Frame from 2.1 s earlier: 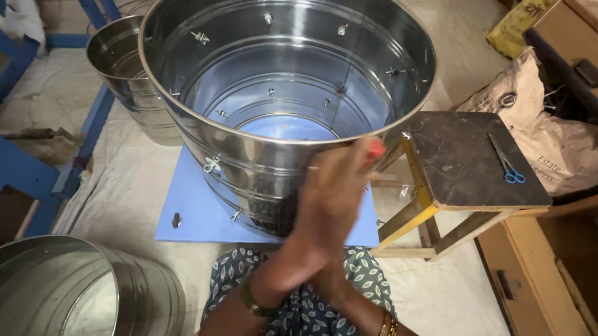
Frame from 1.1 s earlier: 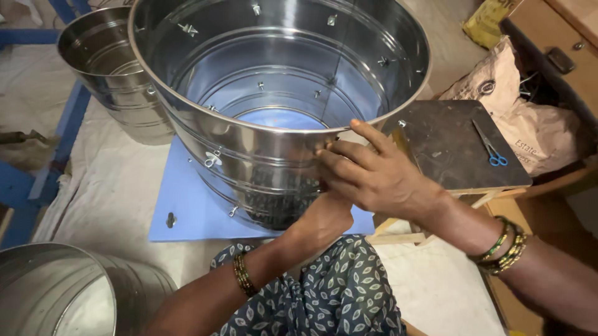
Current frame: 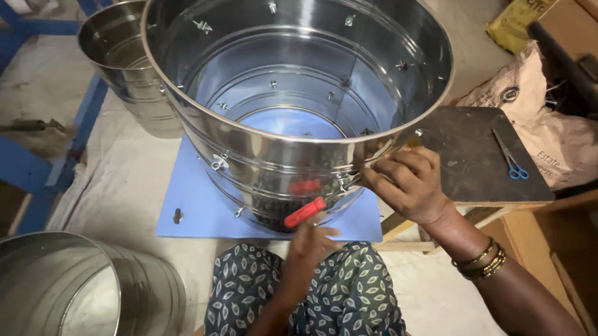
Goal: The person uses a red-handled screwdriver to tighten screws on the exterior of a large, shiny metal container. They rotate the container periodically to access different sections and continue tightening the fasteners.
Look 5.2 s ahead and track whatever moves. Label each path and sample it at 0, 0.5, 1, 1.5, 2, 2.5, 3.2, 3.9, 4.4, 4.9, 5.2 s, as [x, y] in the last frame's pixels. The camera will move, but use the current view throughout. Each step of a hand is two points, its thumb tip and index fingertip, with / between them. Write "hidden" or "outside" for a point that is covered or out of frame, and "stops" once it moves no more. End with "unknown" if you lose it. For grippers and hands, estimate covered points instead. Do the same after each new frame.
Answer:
red-handled screwdriver: [323, 203] [316, 196] [341, 173] [354, 157] [366, 142] [432, 195] outside [569, 191] [495, 218] [426, 199] [406, 198]
left hand: [319, 229]/[329, 219] [282, 212]/[275, 194] [332, 175]/[334, 133] [376, 168]/[402, 125] [379, 154]/[374, 137] [485, 247]/[468, 211] [457, 102]/[460, 70] [404, 139]/[370, 139] [323, 136]/[291, 152] [325, 136]/[296, 148] [328, 135]/[300, 148]
right hand: [370, 176]/[366, 172] [373, 183]/[373, 176] [349, 209]/[353, 188] [330, 219]/[330, 207] [342, 212]/[340, 192] [429, 228]/[388, 204] outside/[594, 226] [577, 207]/[544, 184] [518, 238]/[519, 202] [482, 220]/[443, 182] [456, 211]/[417, 178]

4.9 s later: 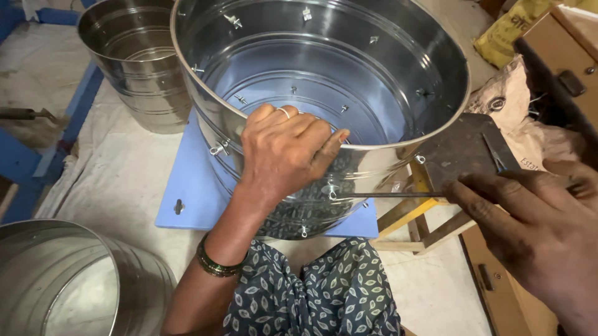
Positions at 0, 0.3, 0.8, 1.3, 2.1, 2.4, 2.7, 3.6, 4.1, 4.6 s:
red-handled screwdriver: [435, 194] [416, 192] [371, 205] [305, 223] [276, 176] [311, 185] [338, 193] [393, 207] [391, 209] [353, 228]
large shiny steel container with eye bolts: [315, 110] [316, 110] [320, 110] [320, 110] [320, 110] [320, 110] [330, 111] [321, 117] stops
left hand: [346, 132]/[318, 142] [350, 131]/[322, 143] [270, 196]/[269, 184] [289, 240]/[292, 227] [243, 184]/[166, 144] [212, 160]/[171, 97] [261, 127]/[266, 128] [289, 175]/[271, 135] [291, 176]/[270, 134] [293, 172]/[272, 134]
right hand: [485, 213]/[452, 178] [461, 205]/[428, 174] [388, 222]/[385, 201] [301, 233]/[300, 227] [271, 198]/[241, 168] [261, 191]/[233, 163] [290, 199]/[283, 183] [435, 201]/[440, 195] [396, 218]/[412, 208] [351, 231]/[352, 238]

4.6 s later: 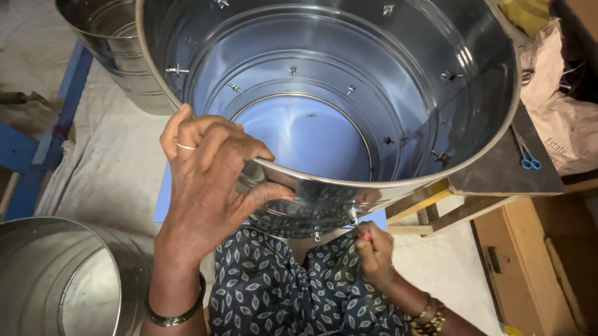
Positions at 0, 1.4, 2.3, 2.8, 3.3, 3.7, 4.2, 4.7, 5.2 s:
red-handled screwdriver: [363, 231] [321, 247] [324, 277] [327, 283] [326, 286] [329, 288] [397, 278] [492, 234] [441, 217]
large shiny steel container with eye bolts: [324, 114] [334, 117] [337, 81] [345, 110] [339, 118] [339, 118] [339, 118] [336, 110] [330, 106]
left hand: [293, 198]/[265, 152] [308, 198]/[272, 150] [539, 156]/[490, 149] [351, 160]/[335, 157] [335, 204]/[342, 215] [342, 205]/[345, 218] [288, 204]/[286, 203] [312, 155]/[288, 120] [306, 155]/[284, 124]
right hand: [360, 236]/[361, 242] [318, 257]/[313, 261] [333, 290]/[332, 293] [334, 298]/[337, 310] [333, 300]/[337, 311] [337, 301]/[341, 312] [417, 293]/[404, 279] [545, 259]/[536, 225] [504, 248]/[451, 200]

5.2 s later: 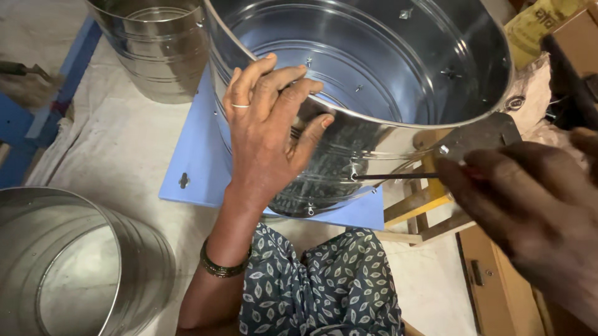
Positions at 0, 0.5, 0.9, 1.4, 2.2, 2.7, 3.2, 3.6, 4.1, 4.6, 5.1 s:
red-handled screwdriver: [437, 175] [387, 197] [315, 201] [298, 179] [381, 185] [312, 195] [350, 161] [421, 184] [367, 193] [338, 194] [328, 194]
left hand: [330, 118]/[316, 89] [309, 142]/[299, 109] [283, 219]/[284, 207] [270, 192]/[251, 161] [340, 224]/[340, 213] [287, 208]/[289, 200] [345, 157]/[329, 119] [466, 196]/[499, 169] [366, 231]/[362, 212] [330, 214]/[331, 204] [303, 204]/[310, 202]
right hand: [487, 200]/[447, 159] [396, 211]/[395, 197] [307, 214]/[300, 212] [304, 217]/[297, 198] [408, 203]/[418, 188] [333, 230]/[327, 214] [361, 203]/[362, 183] [479, 190]/[481, 164] [382, 206]/[380, 195] [346, 225]/[340, 211] [371, 191]/[356, 178]

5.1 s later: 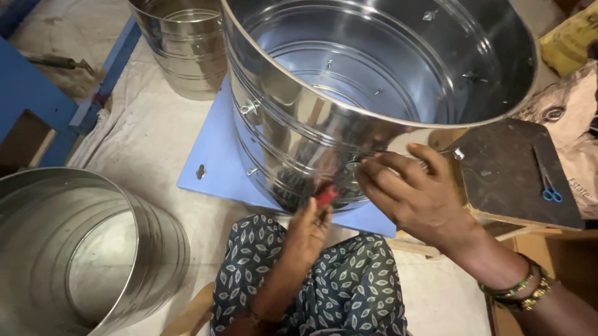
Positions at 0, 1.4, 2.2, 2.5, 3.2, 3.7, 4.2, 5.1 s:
red-handled screwdriver: [334, 189] [401, 178] [371, 185] [364, 187] [345, 193] [331, 197] [328, 198] [343, 201]
left hand: [311, 198]/[319, 197] [493, 192]/[518, 169] [400, 220]/[396, 214] [407, 214]/[405, 206] [374, 220]/[373, 211] [316, 225]/[313, 220] [316, 226]/[313, 219] [351, 271]/[353, 263]
right hand: [372, 185]/[357, 170] [319, 224]/[330, 190] [364, 259]/[342, 241] [356, 191]/[347, 182] [368, 186]/[355, 178] [377, 189]/[364, 181] [375, 195]/[368, 183] [336, 212]/[334, 217]

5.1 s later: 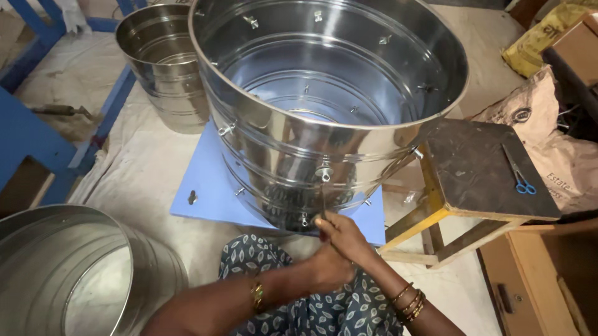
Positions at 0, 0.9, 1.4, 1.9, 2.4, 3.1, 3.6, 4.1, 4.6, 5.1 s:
red-handled screwdriver: [325, 211] [476, 236] [467, 208] [439, 198] [373, 202] [322, 193] [415, 160] [350, 206] [305, 194] [407, 162]
left hand: [339, 279]/[341, 271] [431, 140]/[408, 123] [356, 118]/[324, 131] [340, 122]/[314, 131] [300, 207]/[294, 186] [294, 212]/[285, 192] [337, 211]/[330, 185] [329, 228]/[332, 219] [276, 204]/[267, 185] [315, 203]/[306, 173]
right hand: [318, 222]/[317, 226] [472, 252]/[472, 239] [477, 222]/[478, 208] [448, 206]/[441, 191] [374, 216]/[372, 198] [322, 224]/[314, 207] [424, 150]/[464, 124] [349, 223]/[349, 214] [306, 213]/[295, 192] [440, 137]/[450, 127]

